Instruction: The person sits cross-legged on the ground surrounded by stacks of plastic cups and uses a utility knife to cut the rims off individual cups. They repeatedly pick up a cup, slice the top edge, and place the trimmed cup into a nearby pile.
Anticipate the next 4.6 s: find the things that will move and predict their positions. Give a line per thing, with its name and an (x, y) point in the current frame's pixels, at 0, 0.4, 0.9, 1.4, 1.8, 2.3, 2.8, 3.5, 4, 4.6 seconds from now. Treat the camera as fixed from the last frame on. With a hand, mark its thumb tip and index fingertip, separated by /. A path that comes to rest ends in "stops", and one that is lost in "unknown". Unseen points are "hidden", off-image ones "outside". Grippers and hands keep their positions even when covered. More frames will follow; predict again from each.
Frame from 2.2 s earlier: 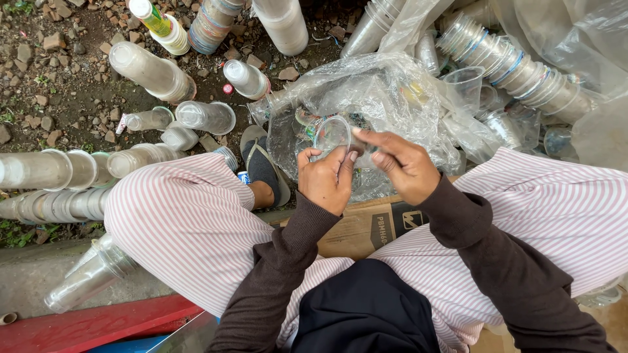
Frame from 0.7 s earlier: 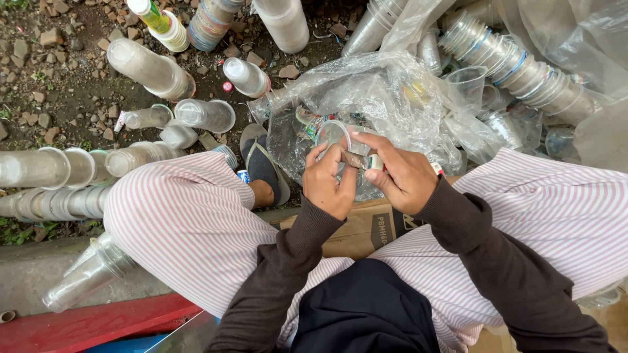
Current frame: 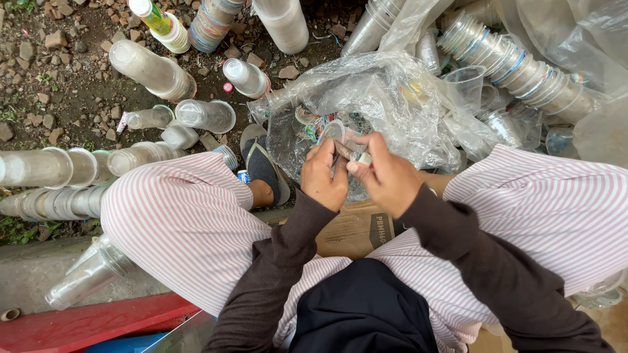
clear plastic cup: (339, 138) (335, 143) (333, 139) (324, 138) (333, 140) (322, 141) (321, 137) (325, 137) (340, 136) (356, 154)
red and white utility knife: (364, 159) (363, 160) (363, 155) (361, 155) (360, 152) (368, 157) (376, 149) (361, 157) (376, 148) (393, 138)
left hand: (344, 154)/(346, 161) (337, 149)/(337, 158) (341, 153)/(348, 165) (347, 155)/(346, 150) (350, 162)/(350, 165) (339, 151)/(337, 158) (338, 147)/(338, 159) (347, 156)/(343, 168) (350, 147)/(340, 158) (341, 151)/(347, 147)
right hand: (354, 165)/(356, 143) (361, 167)/(352, 139) (365, 160)/(354, 127) (360, 162)/(351, 127) (359, 160)/(353, 130) (363, 168)/(355, 129) (376, 144)/(359, 119) (361, 160)/(345, 131) (376, 141)/(354, 137) (378, 142)/(378, 118)

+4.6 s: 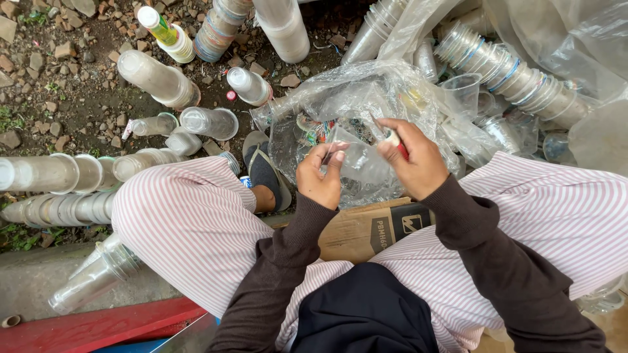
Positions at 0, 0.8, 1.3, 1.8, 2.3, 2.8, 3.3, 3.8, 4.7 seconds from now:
clear plastic cup: (355, 155) (334, 142) (340, 148) (326, 140) (333, 139) (351, 145) (335, 139) (332, 141) (336, 146)
red and white utility knife: (392, 139) (366, 160) (370, 143) (365, 160) (357, 154) (361, 158) (365, 162) (368, 159) hidden
left hand: (341, 152)/(347, 148) (347, 156)/(354, 161) (358, 161)/(358, 165) (344, 160)/(344, 166) (349, 160)/(352, 162) (358, 160)/(353, 171) (350, 159)/(353, 167) (350, 162)/(347, 175) (353, 165)/(352, 178)
right hand: (377, 143)/(378, 119) (362, 170)/(352, 131) (372, 148)/(356, 119) (364, 169)/(352, 131) (357, 159)/(348, 138) (392, 126)/(370, 117) (362, 170)/(351, 135) (367, 167)/(356, 130) (385, 132)/(366, 112)

